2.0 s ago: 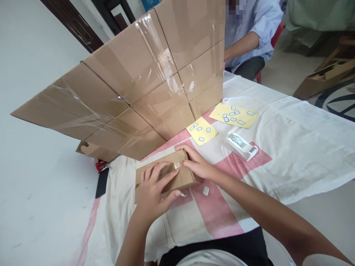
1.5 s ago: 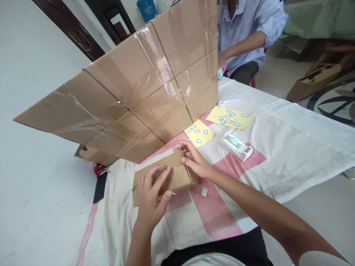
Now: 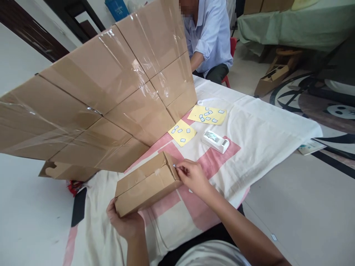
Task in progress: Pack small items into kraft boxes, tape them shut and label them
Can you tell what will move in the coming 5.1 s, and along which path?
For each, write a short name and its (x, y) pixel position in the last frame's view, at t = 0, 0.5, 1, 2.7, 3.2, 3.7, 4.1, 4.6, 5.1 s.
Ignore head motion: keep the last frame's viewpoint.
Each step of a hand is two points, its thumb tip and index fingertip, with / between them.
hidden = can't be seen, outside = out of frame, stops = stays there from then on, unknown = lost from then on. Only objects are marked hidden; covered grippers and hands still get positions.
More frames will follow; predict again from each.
small kraft box: (148, 185) (144, 186) (146, 186) (149, 182) (139, 184) (145, 179) (146, 181) (147, 182) (149, 182)
left hand: (114, 209)/(117, 199) (113, 212)/(116, 199) (118, 211)/(119, 196) (119, 208)/(119, 197) (120, 217)/(115, 223) (142, 167)/(143, 161) (149, 170)/(151, 174) (158, 176)/(161, 169) (160, 176)/(165, 170)
right hand: (180, 169)/(175, 171) (180, 167)/(176, 172) (187, 181)/(176, 179) (159, 258)/(164, 256) unknown

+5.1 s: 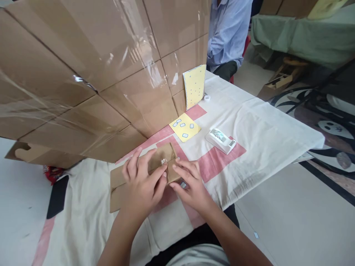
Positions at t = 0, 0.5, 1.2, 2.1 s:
small kraft box: (146, 177) (154, 173) (155, 173) (149, 173)
small blue-edged label: hidden (185, 162) (183, 163) (181, 154)
right hand: (172, 183)/(172, 165) (192, 164)/(186, 160) (190, 165)/(184, 162) (172, 188)/(182, 156)

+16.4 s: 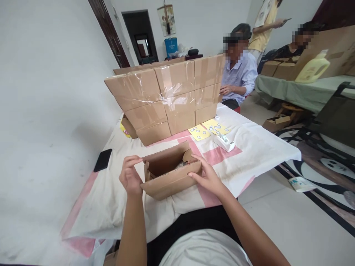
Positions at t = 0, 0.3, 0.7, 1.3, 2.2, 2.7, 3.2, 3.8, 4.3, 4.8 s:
left hand: (128, 169)/(143, 165) (144, 182)/(160, 173) (152, 173)/(141, 156) (169, 176)/(165, 163) (225, 144)/(229, 140) (230, 147)/(219, 131) (229, 146)/(219, 132) (229, 147)/(221, 133) (229, 145)/(221, 133) (229, 149)/(222, 134)
right hand: (189, 173)/(190, 155) (189, 175)/(189, 156) (190, 163)/(191, 144) (188, 161)/(180, 159) (223, 136)/(225, 137) (221, 135)/(225, 136) (224, 137)/(226, 141) (226, 138)/(227, 140) (229, 143)/(232, 145) (230, 147)/(233, 150)

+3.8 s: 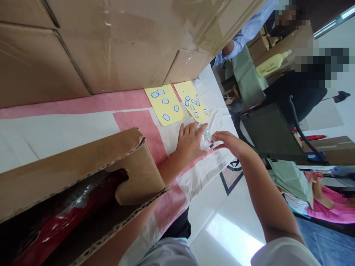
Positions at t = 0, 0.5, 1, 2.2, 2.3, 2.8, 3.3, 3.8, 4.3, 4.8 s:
right hand: (212, 138)/(211, 142) (214, 147)/(216, 151) (211, 152)/(212, 156) (214, 151)/(217, 157) (214, 152)/(218, 158) (215, 153)/(217, 159) (214, 151)/(215, 160) (210, 150)/(215, 159) (212, 153)/(219, 161) (214, 151)/(221, 154)

